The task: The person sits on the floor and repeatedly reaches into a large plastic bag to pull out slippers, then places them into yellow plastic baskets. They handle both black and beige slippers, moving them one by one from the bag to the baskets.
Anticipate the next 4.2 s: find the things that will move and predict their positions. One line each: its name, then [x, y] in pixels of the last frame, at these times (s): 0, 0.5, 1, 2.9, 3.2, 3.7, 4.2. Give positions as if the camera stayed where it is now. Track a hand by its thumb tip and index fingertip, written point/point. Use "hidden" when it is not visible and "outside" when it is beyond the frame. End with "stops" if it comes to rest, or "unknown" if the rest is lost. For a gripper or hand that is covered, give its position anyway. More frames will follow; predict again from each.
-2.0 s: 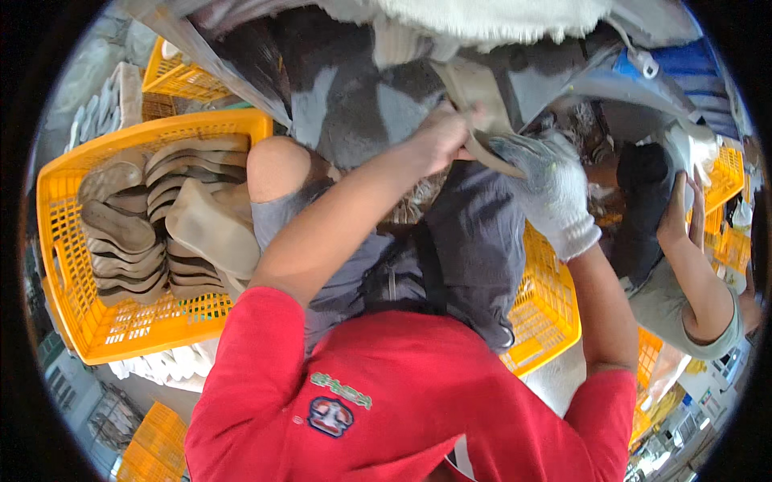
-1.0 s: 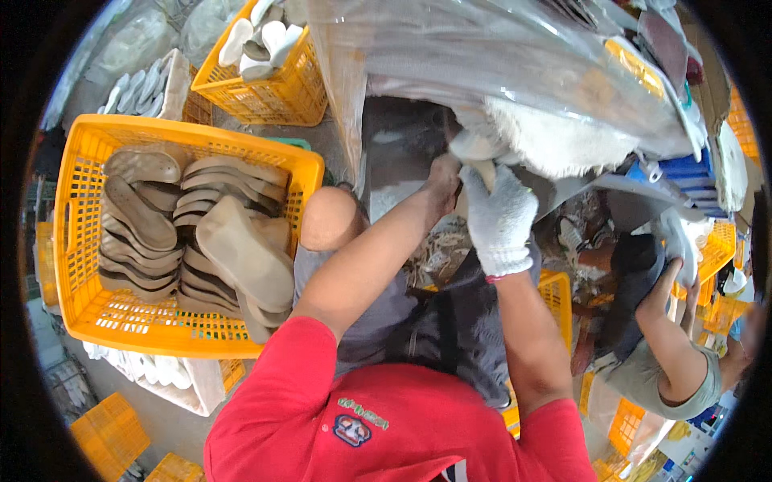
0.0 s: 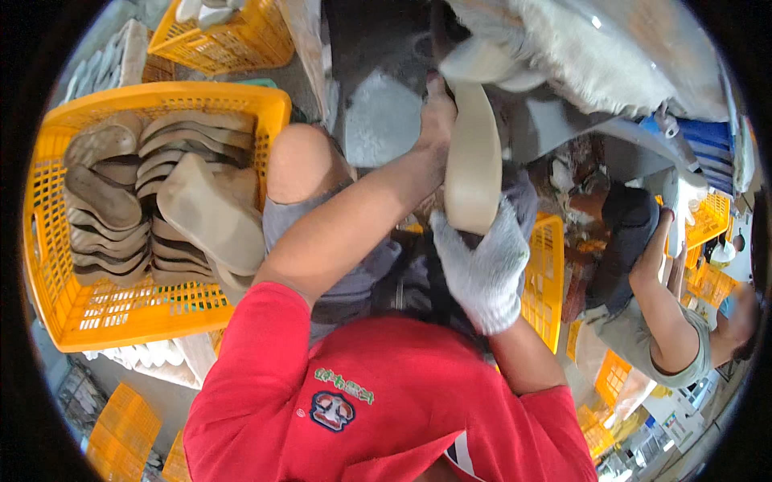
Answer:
beige slipper insole: [473, 157] [470, 173] [460, 142] hidden hidden hidden hidden
beige slipper insole: [210, 214] [210, 214] [210, 214] [507, 209] [550, 130] [517, 158] [478, 170]
left hand: [428, 74]/[470, 91] [434, 80]/[465, 94] [412, 60]/[430, 71] [450, 172]/[459, 167] [509, 70]/[526, 79] [519, 131]/[510, 130] [502, 125]/[475, 136]
right hand: [444, 212]/[473, 173] [451, 238]/[467, 212] [464, 173]/[474, 147] [552, 293]/[576, 261] [568, 182]/[581, 161] [538, 155]/[551, 131] [537, 107]/[547, 90]

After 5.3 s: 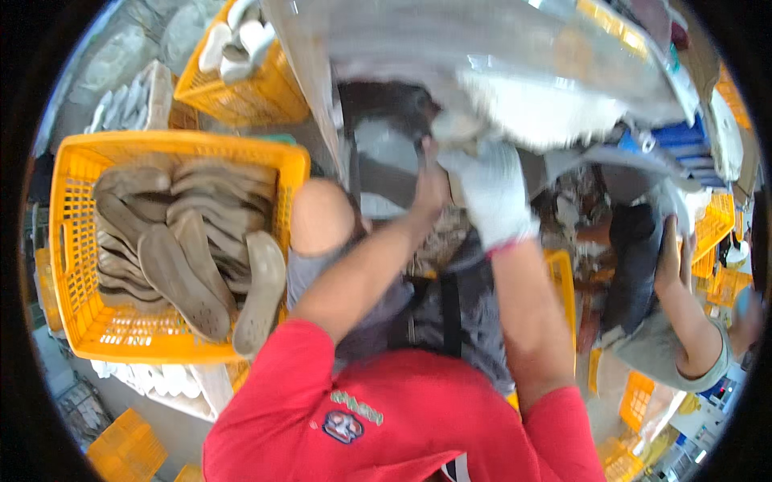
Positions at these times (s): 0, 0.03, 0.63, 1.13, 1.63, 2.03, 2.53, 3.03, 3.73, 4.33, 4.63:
beige slipper insole: [456, 183] [465, 204] [471, 194] [460, 184] [462, 214] [517, 220] hidden hidden hidden hidden hidden
beige slipper insole: [182, 283] [182, 283] [182, 283] [182, 283] [182, 283] [182, 283] [351, 285] [554, 241] [548, 179] [521, 178] [463, 202]
left hand: [436, 131]/[457, 138] [434, 133]/[460, 143] [440, 126]/[473, 144] [420, 120]/[448, 133] [418, 132]/[440, 148] [442, 196]/[429, 182] [331, 270]/[338, 246] [514, 162]/[520, 158] [514, 142]/[516, 143] [508, 158]/[498, 163] [427, 134]/[460, 147]
right hand: [450, 172]/[455, 155] [448, 180]/[451, 161] [440, 231]/[470, 198] [448, 238]/[457, 217] [460, 264]/[464, 235] [523, 291]/[535, 268] [510, 285]/[512, 256] [549, 279]/[575, 256] [545, 191]/[562, 166] [521, 234]/[530, 195] [465, 247]/[472, 218]

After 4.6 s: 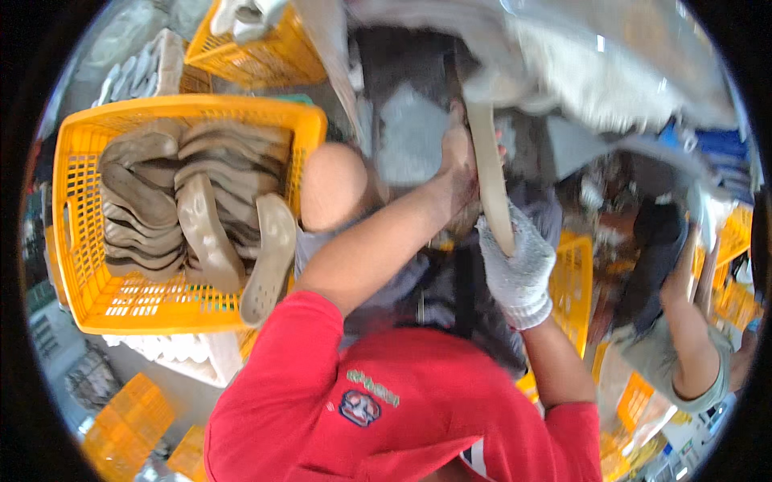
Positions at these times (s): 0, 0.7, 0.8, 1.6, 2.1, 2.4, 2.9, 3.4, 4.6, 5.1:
beige slipper insole: [490, 175] [499, 202] [493, 177] [494, 175] [584, 303] hidden hidden hidden hidden hidden
beige slipper insole: [210, 233] [210, 233] [210, 233] [210, 233] [205, 242] [233, 228] [554, 225] [515, 128] [574, 158] [499, 124]
left hand: [454, 99]/[489, 115] [461, 96]/[503, 119] [456, 73]/[503, 91] [456, 100]/[497, 111] [245, 186]/[215, 183] [223, 209]/[223, 190] [545, 165]/[536, 162] [465, 110]/[432, 90] [557, 123]/[544, 120] [481, 86]/[485, 90]
right hand: [490, 225]/[500, 194] [463, 207]/[474, 173] [469, 184]/[474, 161] [479, 218]/[489, 189] [557, 316]/[567, 302] [516, 299]/[528, 268] [553, 294]/[588, 266] [574, 130]/[569, 119] [566, 219]/[581, 171] [488, 147]/[507, 143]

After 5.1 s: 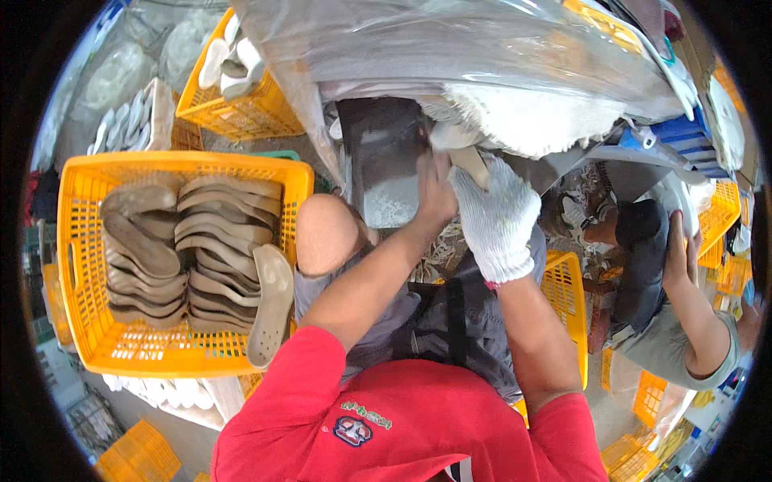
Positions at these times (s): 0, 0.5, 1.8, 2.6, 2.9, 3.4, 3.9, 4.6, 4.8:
beige slipper insole: [468, 163] [473, 167] [562, 174] [581, 156] [581, 153] [558, 181] [494, 239] [474, 183] [475, 237]
left hand: [449, 130]/[455, 131] [432, 139]/[462, 139] [515, 153]/[508, 153] [521, 133]/[512, 139] [518, 135]/[513, 134] [511, 162]/[499, 151] [453, 186]/[480, 191] [446, 135]/[468, 146] [430, 143]/[467, 145]
right hand: [459, 186]/[477, 180] [461, 180]/[474, 176] [522, 177]/[533, 178] [533, 157]/[541, 154] [534, 156]/[541, 159] [524, 199]/[534, 193] [476, 276]/[489, 252] [464, 196]/[472, 185] [442, 185]/[449, 168]

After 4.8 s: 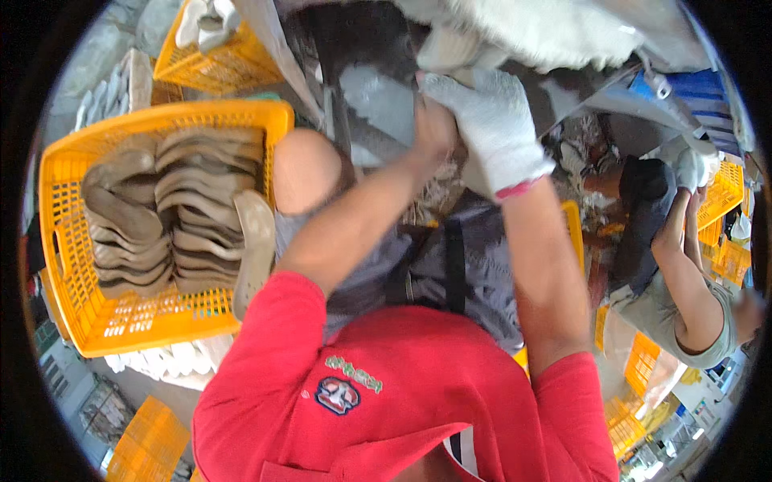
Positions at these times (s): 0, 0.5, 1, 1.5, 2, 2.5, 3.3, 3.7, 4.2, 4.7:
beige slipper insole: [470, 163] [467, 160] [460, 144] hidden hidden hidden hidden hidden hidden hidden
beige slipper insole: [253, 251] [253, 251] [253, 251] [256, 246] [240, 210] [250, 214] [237, 278] stops
beige slipper insole: hidden hidden hidden hidden hidden hidden [325, 223] [393, 262] [371, 259] [506, 189]
beige slipper insole: hidden hidden hidden hidden hidden hidden [256, 203] [299, 229] [256, 182] [262, 145]
beige slipper insole: hidden hidden hidden hidden hidden hidden [150, 259] [213, 206] stops
left hand: [419, 72]/[461, 77] [428, 67]/[473, 76] [431, 83]/[457, 84] [230, 166]/[227, 166] [294, 222]/[287, 215] [261, 188]/[218, 158] [145, 265]/[113, 241] [373, 305]/[357, 236] [244, 291]/[227, 269] [444, 157]/[449, 150]
right hand: [432, 112]/[441, 95] [424, 204]/[461, 157] [433, 155]/[448, 145] [560, 266]/[572, 259] [370, 234]/[373, 172] [316, 231]/[316, 214] [309, 154]/[313, 137] [412, 226]/[416, 178] [460, 263]/[447, 209] [550, 278]/[576, 236]

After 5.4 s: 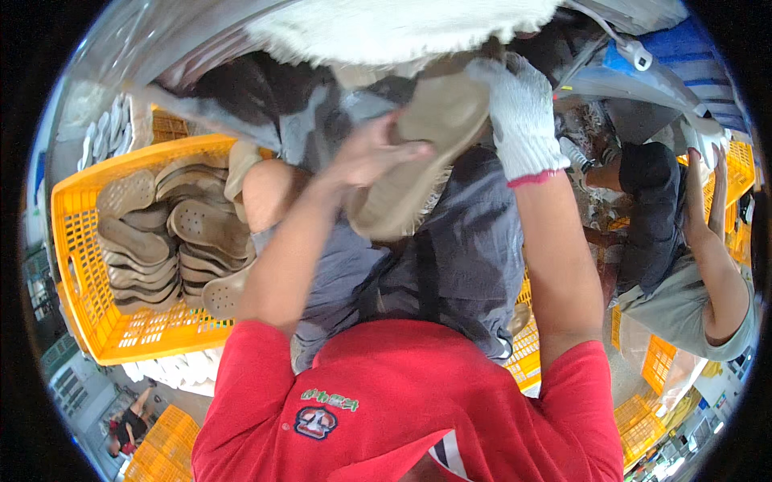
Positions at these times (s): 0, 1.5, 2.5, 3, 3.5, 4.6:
beige slipper insole: [422, 154] [432, 135] [427, 178] [482, 168] hidden hidden
beige slipper insole: [241, 169] [241, 169] [241, 169] [241, 169] [224, 214] [455, 165]
left hand: [424, 144]/[403, 114] [402, 78]/[431, 81] [368, 85]/[419, 76] [393, 138]/[396, 128] [223, 210]/[219, 198] [466, 127]/[453, 115]
right hand: [478, 90]/[483, 74] [401, 151]/[412, 127] [375, 138]/[376, 114] [497, 253]/[507, 228] [490, 238]/[502, 200] [476, 120]/[484, 88]

